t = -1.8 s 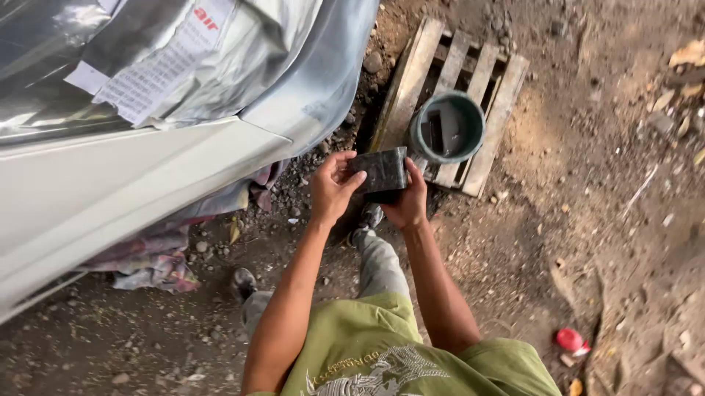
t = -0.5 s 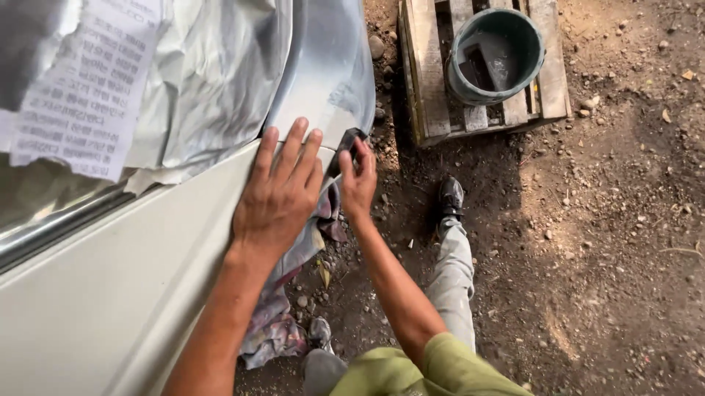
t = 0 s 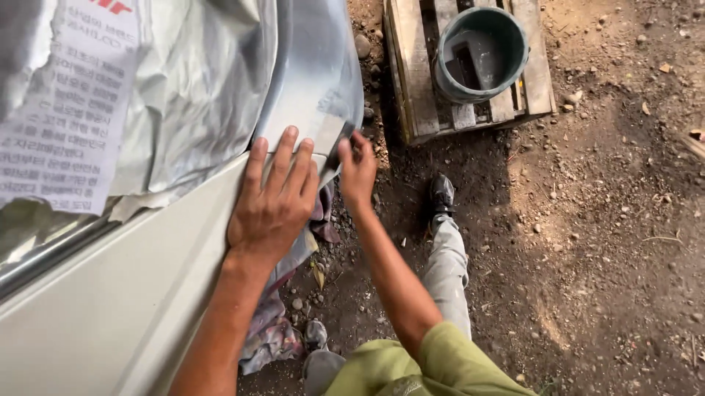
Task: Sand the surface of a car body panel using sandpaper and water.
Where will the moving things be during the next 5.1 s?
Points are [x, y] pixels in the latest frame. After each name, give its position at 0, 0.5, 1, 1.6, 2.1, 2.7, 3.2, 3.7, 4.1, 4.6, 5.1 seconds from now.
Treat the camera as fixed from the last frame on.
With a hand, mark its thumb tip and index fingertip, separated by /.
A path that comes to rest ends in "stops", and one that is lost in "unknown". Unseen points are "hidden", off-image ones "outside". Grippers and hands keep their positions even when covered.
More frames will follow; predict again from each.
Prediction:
dark grey sandpaper sheet: [343, 139] [344, 133] [349, 129] [341, 146] [350, 126] [349, 129] [347, 144] [340, 153] [329, 163] [335, 155] [340, 153]
right hand: [342, 141]/[349, 131] [346, 138]/[350, 130] [350, 133]/[354, 125] [341, 152]/[350, 140] [350, 130]/[358, 120] [348, 134]/[354, 127] [344, 148]/[349, 142] [339, 158]/[343, 151] [326, 174]/[334, 161] [330, 165]/[339, 154] [339, 160]/[341, 153]

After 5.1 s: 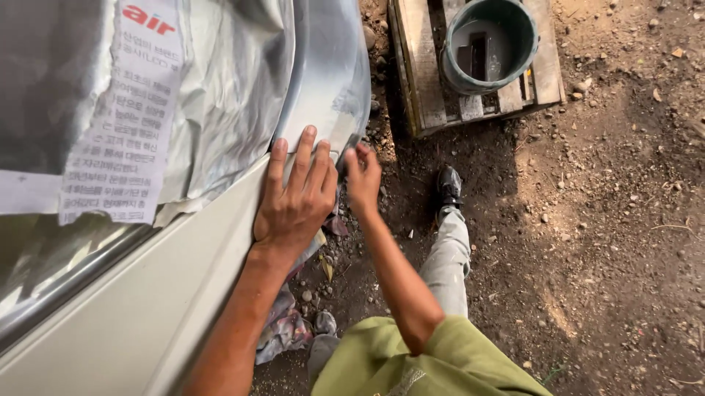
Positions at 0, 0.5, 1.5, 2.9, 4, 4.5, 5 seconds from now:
dark grey sandpaper sheet: [351, 144] [352, 140] [352, 141] [353, 141] [350, 146] [347, 138] [353, 126]
right hand: [350, 151]/[353, 144] [352, 146]/[353, 139] [349, 146]/[354, 141] [353, 141]/[362, 139] [347, 152]/[355, 144] [350, 140]/[360, 129] [354, 131]/[357, 125]

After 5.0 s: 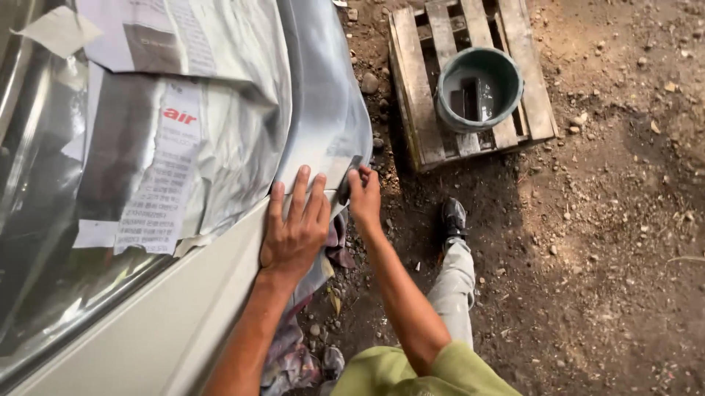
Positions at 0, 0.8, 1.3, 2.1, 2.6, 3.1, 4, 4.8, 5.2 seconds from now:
dark grey sandpaper sheet: [351, 167] [358, 169] [355, 165] [345, 184] [346, 187] [356, 177] [357, 168] stops
right hand: [351, 171]/[356, 166] [359, 167]/[364, 162] [354, 166]/[362, 156] [345, 188]/[356, 174] [341, 198]/[351, 186] [354, 178]/[357, 175] [358, 169]/[363, 166] [357, 170]/[369, 156] [358, 172]/[362, 165]

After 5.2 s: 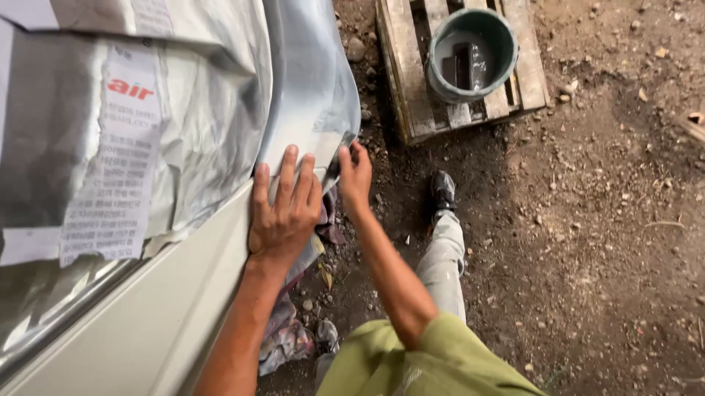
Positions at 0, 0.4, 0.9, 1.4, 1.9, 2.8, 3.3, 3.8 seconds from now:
dark grey sandpaper sheet: [344, 143] [338, 146] [387, 198] [374, 219] [394, 222] [383, 222] [349, 144] [346, 147]
black sanding block: hidden hidden [392, 224] [401, 242] [397, 245] [382, 251] [349, 153] [351, 152]
left hand: [311, 180]/[307, 170] [312, 177]/[308, 169] [356, 204]/[348, 187] [363, 214]/[352, 211] [376, 218]/[368, 210] [362, 216]/[361, 202] [305, 237]/[302, 228] [290, 233]/[289, 220]
right hand: [344, 148]/[348, 141] [337, 152]/[346, 140] [411, 192]/[376, 186] [420, 209]/[383, 214] [431, 209]/[394, 205] [400, 219]/[383, 204] [354, 140]/[349, 138] [343, 149]/[355, 132]

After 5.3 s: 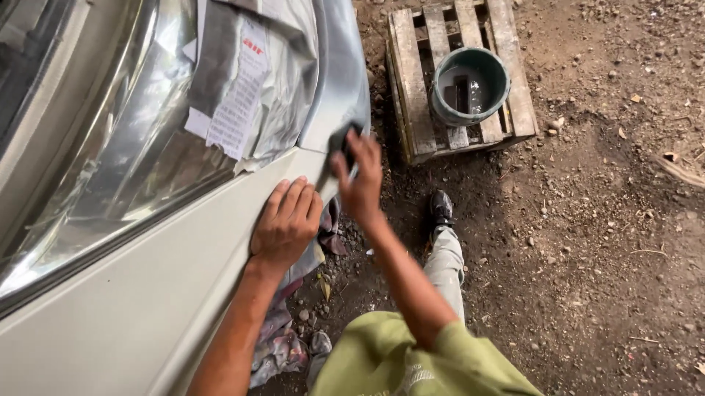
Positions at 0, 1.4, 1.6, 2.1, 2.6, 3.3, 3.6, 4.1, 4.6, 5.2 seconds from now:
dark grey sandpaper sheet: [340, 143] [334, 152] [357, 104] [339, 143] [341, 137] [331, 153] [329, 156] [353, 119] stops
black sanding block: [347, 150] [341, 158] [366, 113] [348, 147] [351, 142] [338, 163] [336, 166] [362, 127] stops
right hand: [334, 157]/[348, 133] [337, 149]/[351, 128] [351, 115]/[365, 98] [333, 152]/[347, 130] [343, 133]/[358, 111] [330, 167]/[340, 146] [328, 168]/[339, 146] [347, 131]/[361, 114] [346, 139]/[358, 121] [347, 127]/[361, 111]

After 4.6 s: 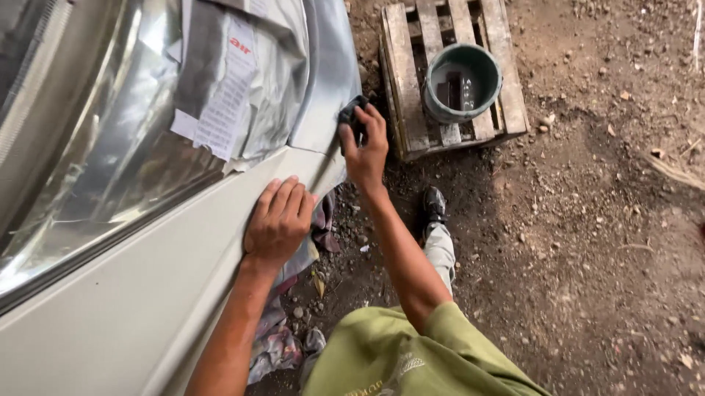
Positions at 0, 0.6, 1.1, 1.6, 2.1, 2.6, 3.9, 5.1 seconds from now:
dark grey sandpaper sheet: [349, 116] [349, 113] [325, 144] [318, 152] [335, 106] [323, 152] [334, 133] [344, 163]
black sanding block: [357, 124] [358, 122] [333, 152] [326, 159] [344, 116] [331, 158] [345, 142] [353, 173]
left hand: [315, 199]/[303, 193] [314, 198]/[302, 192] [305, 199]/[302, 192] [304, 200]/[301, 195] [306, 204]/[305, 196] [305, 202]/[302, 199] [300, 195]/[302, 196] [300, 186]/[297, 185]
right hand: [338, 136]/[351, 119] [340, 125]/[354, 109] [317, 158]/[331, 137] [326, 150]/[335, 129] [330, 129]/[343, 107] [325, 154]/[337, 133] [328, 145]/[345, 128] [340, 178]/[355, 158]

